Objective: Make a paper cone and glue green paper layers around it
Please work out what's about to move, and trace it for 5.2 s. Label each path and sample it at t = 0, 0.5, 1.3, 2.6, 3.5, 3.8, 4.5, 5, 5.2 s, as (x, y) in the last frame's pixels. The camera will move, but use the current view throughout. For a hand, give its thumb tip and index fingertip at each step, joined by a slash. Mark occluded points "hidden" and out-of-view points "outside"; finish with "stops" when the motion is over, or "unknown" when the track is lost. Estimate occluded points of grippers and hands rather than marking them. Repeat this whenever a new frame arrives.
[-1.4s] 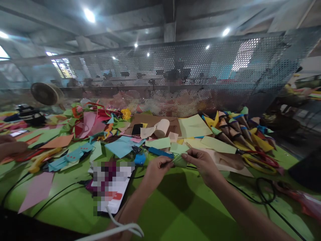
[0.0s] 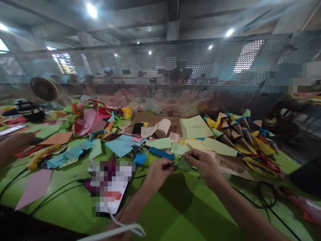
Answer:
light green folded paper piece: (180, 163) (177, 156) (176, 161) (174, 161) (167, 161) (167, 161) (173, 167) stops
light green folded paper piece: (184, 161) (180, 155) (181, 159) (184, 157) (189, 189) stops
pink hot glue gun: (306, 204) (306, 204) (306, 204) (306, 204) (318, 216) (319, 214) (242, 186) (194, 168) (192, 168)
left hand: (175, 167)/(176, 168) (172, 161)/(172, 163) (172, 157)/(171, 156) (169, 156)/(170, 155) (166, 159)/(160, 152) (166, 159)/(160, 153) (169, 160)/(168, 160) (169, 160)/(164, 159) (168, 162)/(162, 157)
right hand: (183, 155)/(184, 159) (178, 164)/(176, 156) (187, 153)/(183, 147) (187, 151)/(187, 155) outside outside unknown

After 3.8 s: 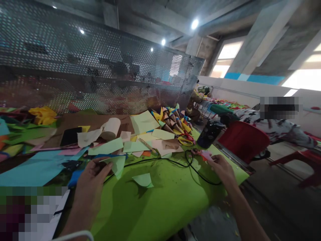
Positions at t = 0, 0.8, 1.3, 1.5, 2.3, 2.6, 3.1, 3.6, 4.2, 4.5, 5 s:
light green folded paper piece: (117, 165) (125, 167) stops
pink hot glue gun: (206, 157) (176, 159) (139, 162) (137, 163) (138, 161) stops
left hand: (115, 163)/(108, 159) (119, 162)/(119, 162) (119, 163)/(114, 163) (119, 165)/(112, 163) (119, 168)/(112, 167) (119, 168)/(112, 168) (119, 169)/(113, 168) (119, 169)/(113, 168) (117, 168)/(111, 166) stops

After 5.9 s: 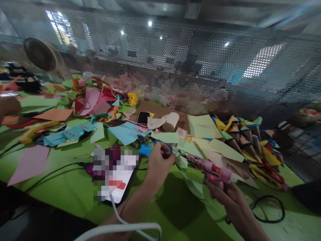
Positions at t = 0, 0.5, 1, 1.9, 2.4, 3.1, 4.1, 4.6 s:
light green folded paper piece: (181, 161) (179, 158) (179, 157) (178, 156) (180, 158) (175, 156) (180, 160) (182, 160)
light green folded paper piece: (195, 188) (195, 188) (195, 188) (195, 188) (195, 188) (195, 188) (195, 188) (208, 181)
pink hot glue gun: (213, 170) (215, 171) (217, 171) (218, 171) (218, 171) outside outside outside
left hand: (174, 155)/(168, 152) (172, 152)/(165, 149) (172, 152)/(164, 149) (171, 150)/(162, 148) (174, 152)/(165, 149) (172, 150)/(162, 145) (176, 153)/(170, 151) (176, 153)/(172, 153)
right hand: (207, 180)/(206, 184) (209, 180)/(209, 185) (211, 180)/(209, 184) (212, 181)/(214, 190) (211, 181)/(209, 185) outside/(318, 230) (211, 189)/(205, 181) (213, 180)/(213, 179)

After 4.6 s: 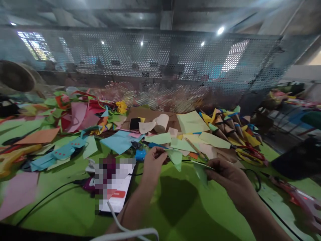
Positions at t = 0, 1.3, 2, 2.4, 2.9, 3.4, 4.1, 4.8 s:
light green folded paper piece: (175, 157) (180, 158) (183, 160) stops
light green folded paper piece: (200, 171) (186, 163) (188, 165) stops
left hand: (169, 152)/(165, 152) (178, 156)/(174, 154) (181, 156)/(175, 155) (181, 157)/(177, 153) (181, 157)/(178, 155) (183, 160)/(181, 152) (178, 159)/(182, 152) (177, 154)/(180, 156)
right hand: (203, 170)/(205, 168) (190, 157)/(192, 161) (190, 156)/(192, 161) (190, 157)/(193, 162) (192, 157)/(193, 161) (192, 158)/(193, 161) (192, 159)/(192, 162) (191, 160)/(192, 163)

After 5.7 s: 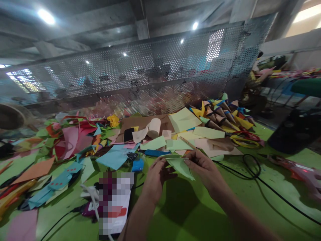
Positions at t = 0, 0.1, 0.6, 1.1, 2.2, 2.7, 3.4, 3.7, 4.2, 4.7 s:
light green folded paper piece: (177, 164) (177, 163) (177, 163) (178, 163) (180, 164) (180, 162) (183, 162) (182, 163) (185, 169) (185, 169)
light green folded paper piece: (183, 168) (182, 167) (182, 166) (183, 166) (185, 166) (185, 166) (188, 166) (186, 166) (189, 172) (189, 173)
left hand: (168, 158)/(169, 158) (169, 158)/(168, 158) (173, 160)/(173, 160) (173, 162)/(174, 160) (175, 163)/(175, 161) (176, 163)/(176, 161) (175, 164)/(173, 156) (172, 164)/(171, 155) (175, 165)/(178, 163) (175, 165)/(177, 164)
right hand: (185, 159)/(188, 162) (185, 158)/(187, 161) (186, 158)/(188, 162) (186, 158)/(190, 162) (187, 157)/(190, 160) (186, 157)/(191, 160) (186, 157)/(187, 155) (182, 157)/(181, 155) (183, 162)/(182, 160) (182, 162)/(184, 164)

